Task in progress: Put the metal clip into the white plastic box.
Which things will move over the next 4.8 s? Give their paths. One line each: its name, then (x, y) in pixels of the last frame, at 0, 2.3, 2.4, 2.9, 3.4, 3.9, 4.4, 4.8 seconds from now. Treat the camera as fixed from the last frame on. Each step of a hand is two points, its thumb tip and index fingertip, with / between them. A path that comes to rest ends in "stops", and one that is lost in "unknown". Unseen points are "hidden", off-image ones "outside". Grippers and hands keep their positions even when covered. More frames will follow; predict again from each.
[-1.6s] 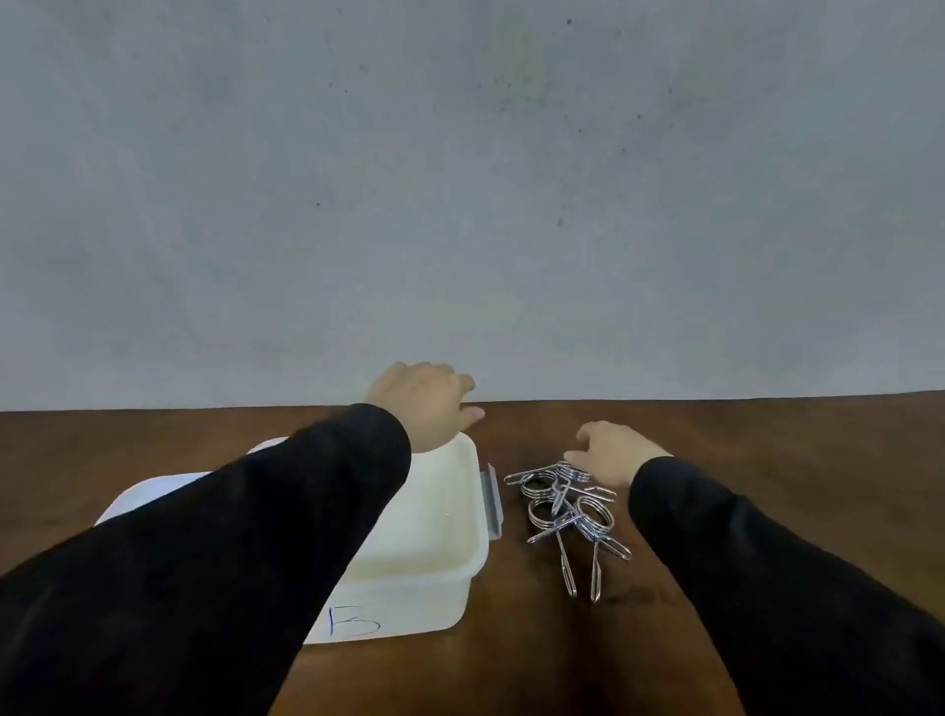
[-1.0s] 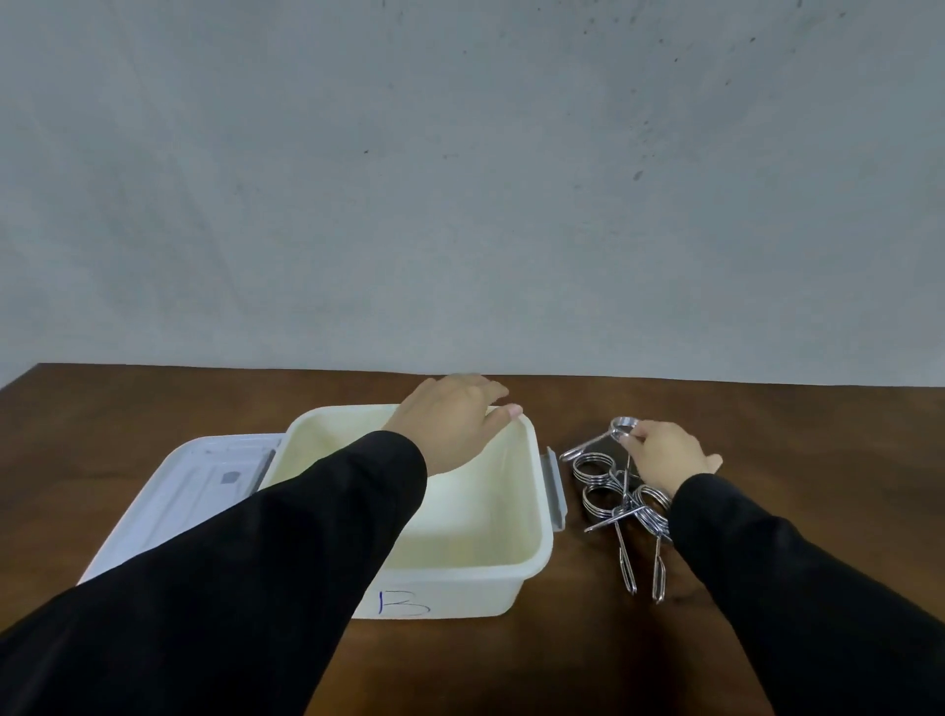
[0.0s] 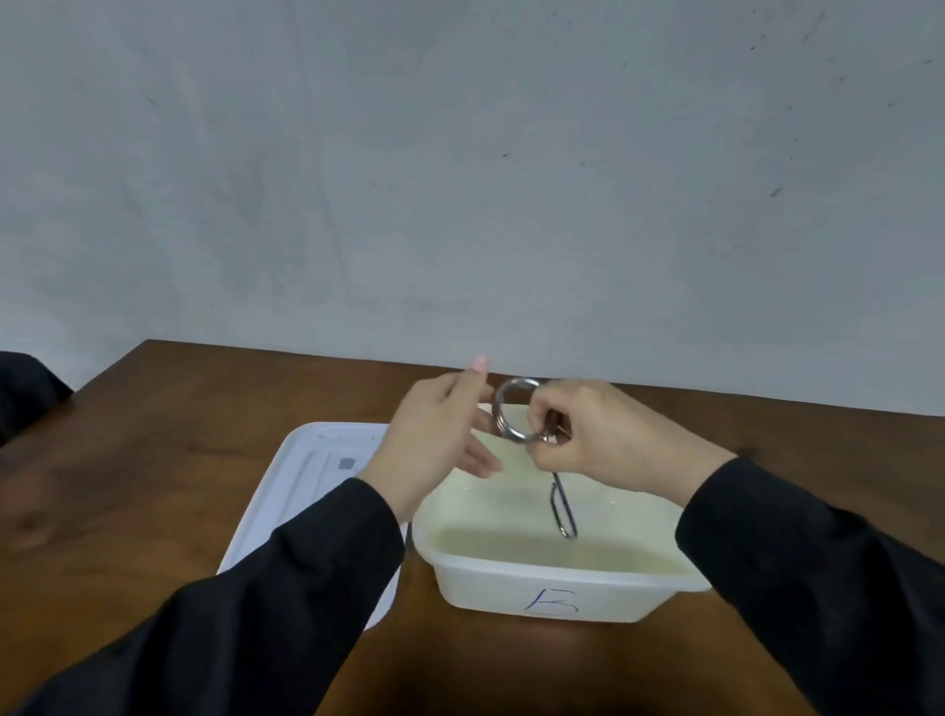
metal spring clip: (543, 435) (494, 525) stops
metal spring clip: hidden (733, 480) (741, 463) (739, 370) (494, 516) stops
left hand: (481, 357)/(499, 400) (414, 507)/(398, 482) (432, 502)/(404, 483) (408, 504)/(393, 461) stops
right hand: (535, 452)/(543, 440) (726, 485)/(730, 489) (732, 470)/(735, 473) (725, 376)/(723, 370) (495, 519)/(500, 520) (489, 522)/(485, 529) (486, 538)/(482, 519) (512, 455)/(516, 453)

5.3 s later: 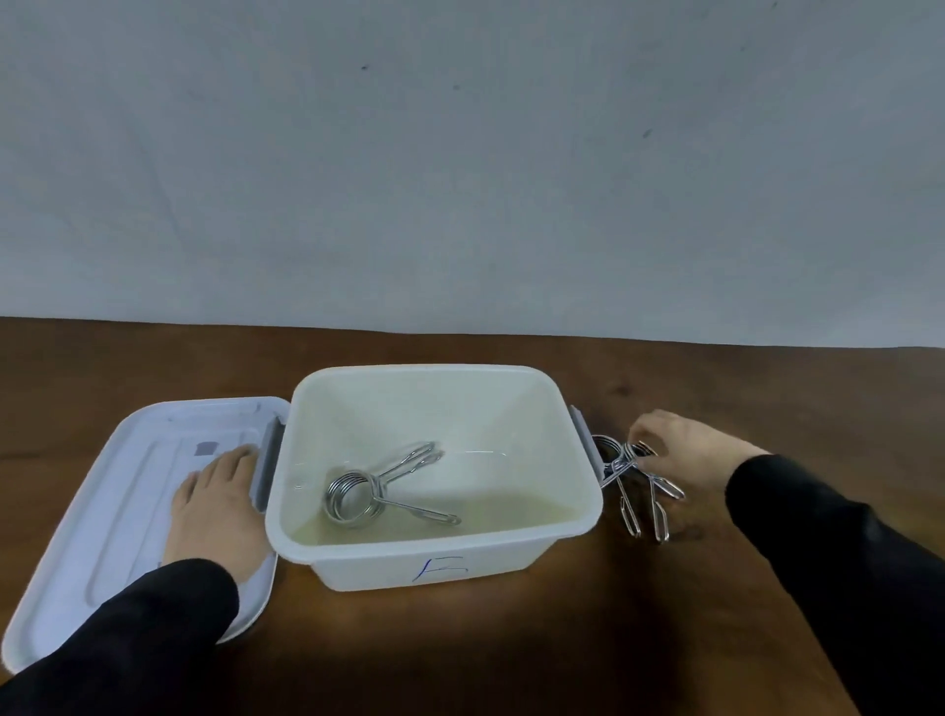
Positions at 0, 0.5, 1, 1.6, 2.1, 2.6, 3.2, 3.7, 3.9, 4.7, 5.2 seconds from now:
metal spring clip: (638, 462) (640, 462) (653, 424) (483, 436) (476, 485) (477, 497) stops
metal spring clip: (614, 464) (614, 464) (614, 464) (614, 464) (614, 464) (614, 464) (614, 464) (611, 463) (614, 439) (470, 409) (470, 493)
left hand: (283, 509)/(256, 456) (291, 500)/(257, 456) (290, 499)/(256, 454) (270, 491)/(260, 453) (276, 482)/(261, 447) (277, 485)/(259, 444) (279, 502)/(256, 448) (294, 503)/(262, 456) (293, 504)/(257, 459) (271, 492)/(258, 450) (281, 489)/(261, 454)
right hand: (639, 461)/(633, 449) (638, 474)/(646, 464) (649, 433)/(666, 441) (471, 434)/(522, 453) (470, 479)/(493, 481) (459, 506)/(484, 494) (610, 403)/(615, 410) (608, 463)/(601, 460) (611, 440)/(613, 441) (473, 405)/(493, 429) (468, 488)/(482, 487)

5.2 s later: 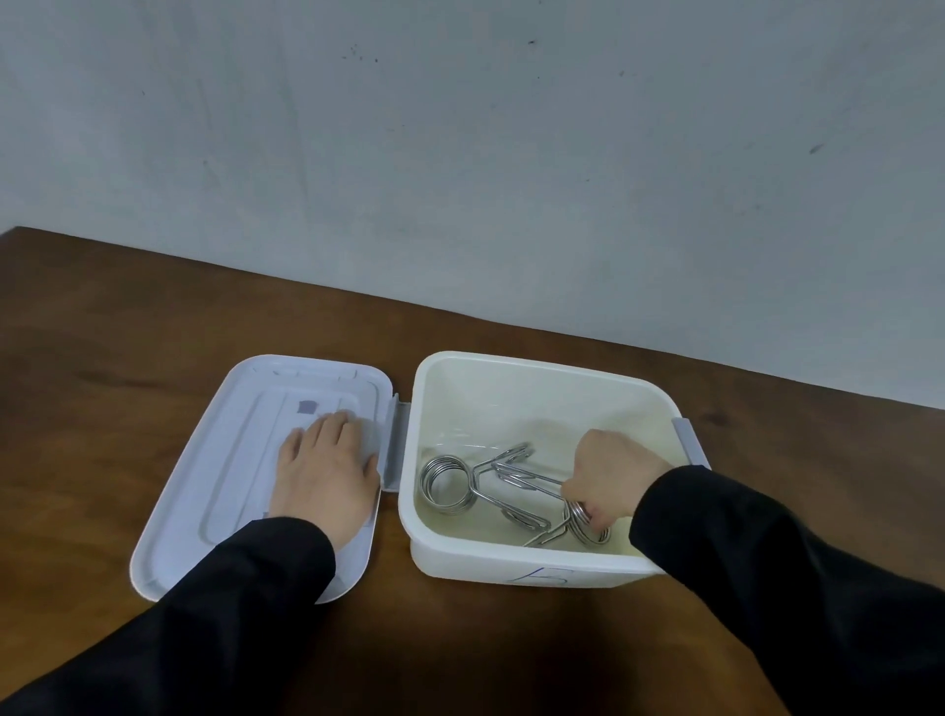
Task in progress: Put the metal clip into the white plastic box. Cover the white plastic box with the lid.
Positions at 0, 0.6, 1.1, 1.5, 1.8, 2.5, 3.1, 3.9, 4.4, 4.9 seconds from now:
pale lavender plastic lid: (272, 465) (272, 465) (272, 465) (272, 465) (272, 465) (277, 470) (260, 472) (628, 377) (566, 454) (564, 453)
left hand: (378, 461)/(360, 423) (378, 456)/(360, 417) (378, 458)/(359, 417) (377, 459)/(360, 418) (374, 462)/(360, 422) (324, 598)/(306, 641) (266, 554)/(273, 537) (454, 239)/(479, 281) (454, 400)/(447, 365) (462, 430)/(452, 422)
right hand: (570, 498)/(584, 499) (578, 498)/(592, 498) (563, 504)/(588, 505) (562, 502)/(591, 501) (577, 414)/(603, 456) (691, 449)/(692, 416) (702, 451)/(667, 469) (781, 389)/(787, 349) (690, 466)/(688, 447) (683, 457)/(670, 456)

